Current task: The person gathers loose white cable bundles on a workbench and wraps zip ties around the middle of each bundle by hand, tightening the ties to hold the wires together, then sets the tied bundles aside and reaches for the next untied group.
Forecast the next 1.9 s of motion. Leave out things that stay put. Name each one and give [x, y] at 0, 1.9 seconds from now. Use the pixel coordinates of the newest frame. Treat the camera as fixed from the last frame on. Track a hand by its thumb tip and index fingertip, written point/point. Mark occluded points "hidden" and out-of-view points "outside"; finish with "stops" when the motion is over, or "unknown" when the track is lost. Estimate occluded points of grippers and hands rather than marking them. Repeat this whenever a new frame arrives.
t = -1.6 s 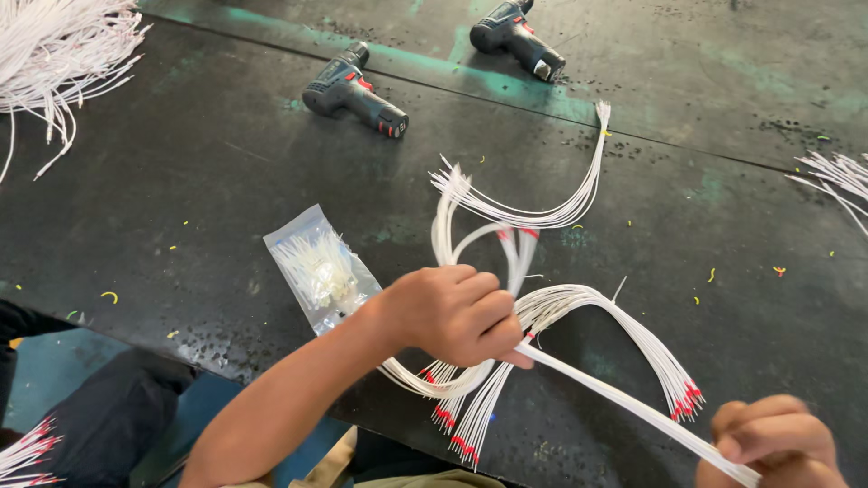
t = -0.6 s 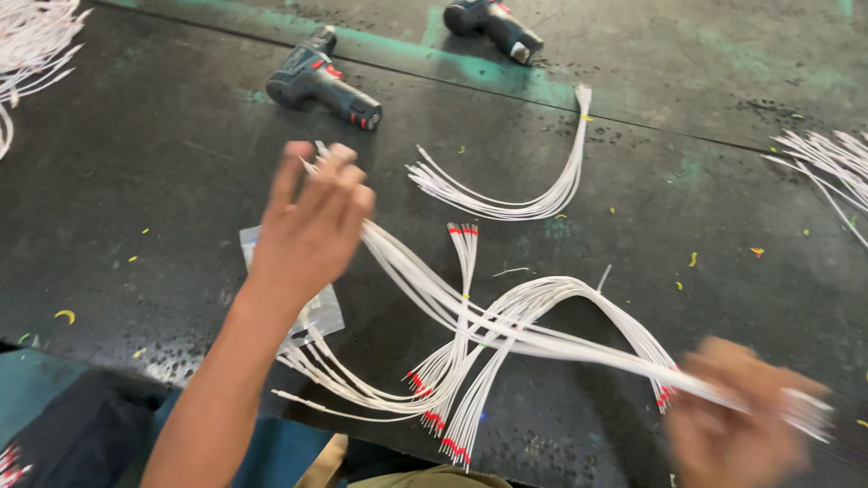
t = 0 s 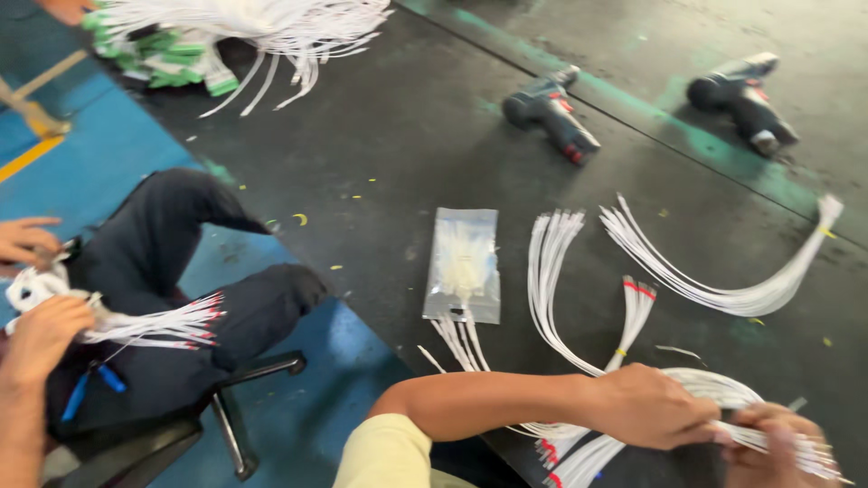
white cable bundle: [576, 361] [498, 318]
small yellow tie: [301, 218] [340, 229]
left hand: [712, 440]/[686, 420] [404, 375]/[423, 356]
right hand: [816, 387]/[773, 401] [298, 208]/[303, 207]

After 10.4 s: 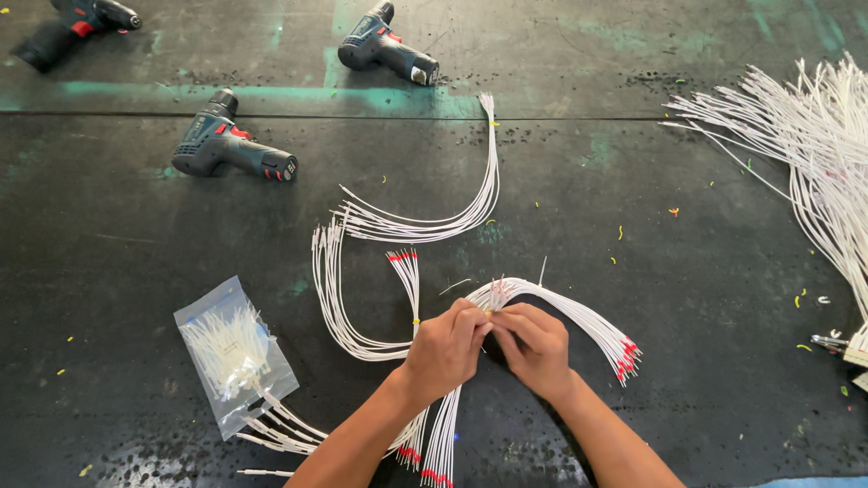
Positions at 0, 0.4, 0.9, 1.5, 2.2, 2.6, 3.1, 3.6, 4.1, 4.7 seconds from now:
white cable bundle: [369, 350] [370, 360] [551, 221] [558, 238] [538, 238] [541, 241] [542, 240] [542, 240] [541, 238] [532, 235]
small yellow tie: [488, 314] [489, 315] [490, 315] [491, 316] [477, 328] [476, 334] [483, 331] [478, 341] [480, 339] [452, 322]
left hand: [489, 324]/[480, 321] [483, 321]/[480, 297] [604, 215]/[611, 188] [486, 334]/[487, 318] [478, 331]/[477, 320] [474, 339]/[472, 333] [473, 344]/[480, 329] [469, 343]/[474, 335] [474, 344]/[475, 332] [447, 325]/[445, 323]
right hand: [494, 324]/[494, 314] [488, 328]/[487, 325] [612, 197]/[617, 201] [497, 312]/[497, 305] [483, 329]/[484, 323] [485, 335]/[482, 329] [488, 338]/[489, 340] [488, 344]/[489, 342] [486, 342]/[488, 348] [501, 335]/[503, 339]

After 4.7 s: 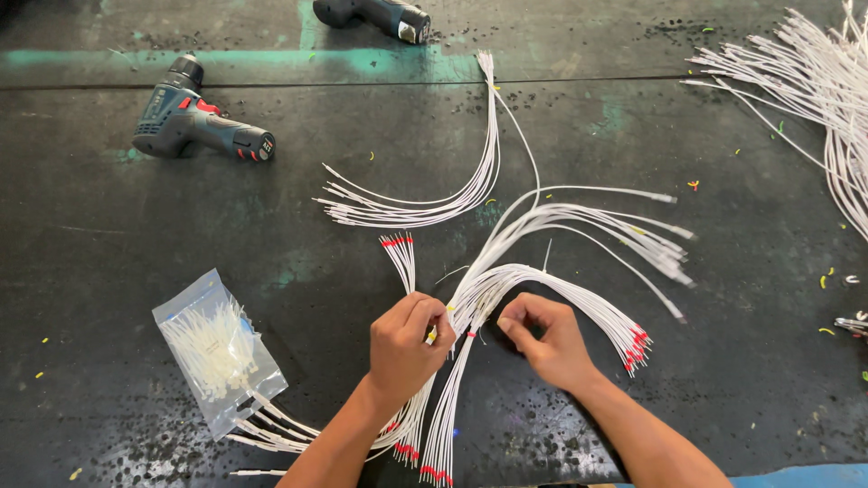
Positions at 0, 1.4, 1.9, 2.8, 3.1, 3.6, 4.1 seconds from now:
white cable bundle: [536, 217] [531, 214] [530, 215] [570, 235] [558, 162] [428, 127] [462, 197]
small yellow tie: [449, 313] [488, 331] [503, 329] [696, 249] [766, 28] [572, 61] [466, 79]
left hand: [444, 315]/[441, 314] [477, 336]/[473, 332] [477, 334]/[476, 327] [482, 336]/[484, 327] [419, 278]/[423, 269] [461, 311]/[461, 308] [468, 316]/[469, 305]
right hand: [502, 322]/[505, 326] [490, 328]/[486, 311] [493, 327]/[494, 312] [672, 255]/[662, 246] [710, 69]/[692, 92] outside [496, 191]/[501, 178]

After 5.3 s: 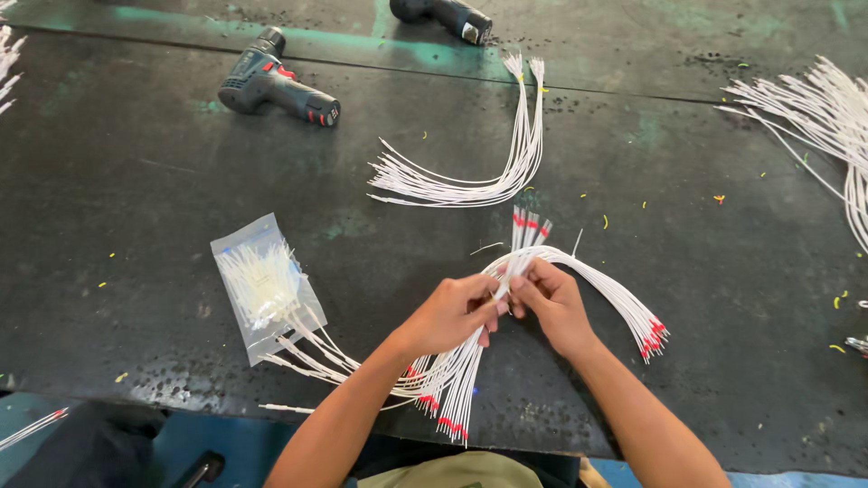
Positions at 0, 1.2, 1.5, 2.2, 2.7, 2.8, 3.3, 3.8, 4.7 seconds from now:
red-tipped white cable bundle: [445, 371] [438, 321] [440, 324] [433, 328] [449, 323] [449, 320] [423, 342] [394, 355] [424, 339]
left hand: [501, 302]/[498, 310] [523, 279]/[530, 270] [520, 287]/[526, 278] [515, 301]/[521, 287] [535, 293]/[539, 276] [539, 292]/[536, 284] [512, 319]/[515, 301] [464, 314]/[472, 295] [507, 313]/[505, 316]
right hand: [522, 275]/[511, 270] [542, 277]/[551, 272] [536, 280]/[542, 273] [543, 288]/[546, 275] [541, 252]/[545, 248] [541, 243]/[545, 240] [581, 250]/[588, 252] [565, 271]/[560, 267] [528, 304]/[526, 301]

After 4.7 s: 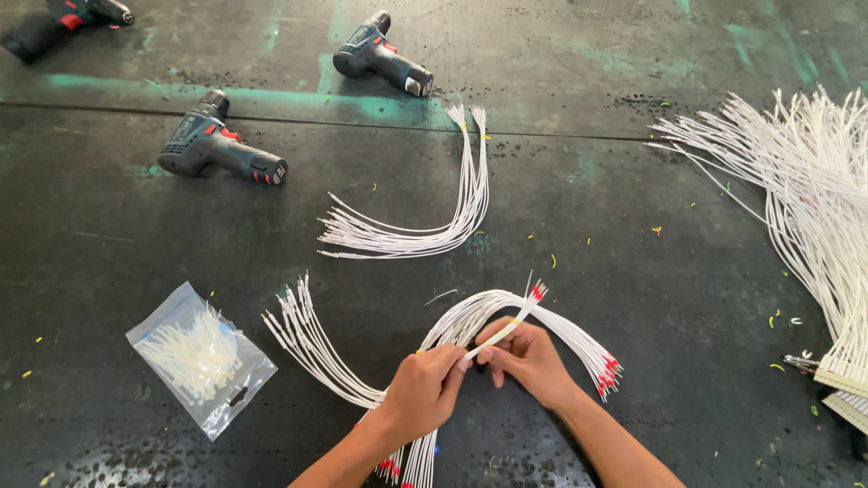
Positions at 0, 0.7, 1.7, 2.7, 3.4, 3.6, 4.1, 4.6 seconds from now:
red-tipped white cable bundle: [380, 400] [378, 394] [374, 403] [368, 366] [379, 382] [382, 383] [382, 394] [384, 391]
left hand: [464, 361]/[464, 364] [458, 361]/[455, 360] [475, 346]/[494, 322] [458, 349]/[453, 349] [484, 347]/[485, 345] [481, 344]/[482, 349] [482, 344]/[479, 351] [487, 352]/[489, 344]
right hand: [487, 348]/[485, 344] [504, 327]/[505, 320] [507, 329]/[515, 323] [511, 338]/[503, 322] [514, 332]/[515, 307] [509, 332]/[511, 317] [498, 340]/[498, 328] [526, 316]/[531, 317]

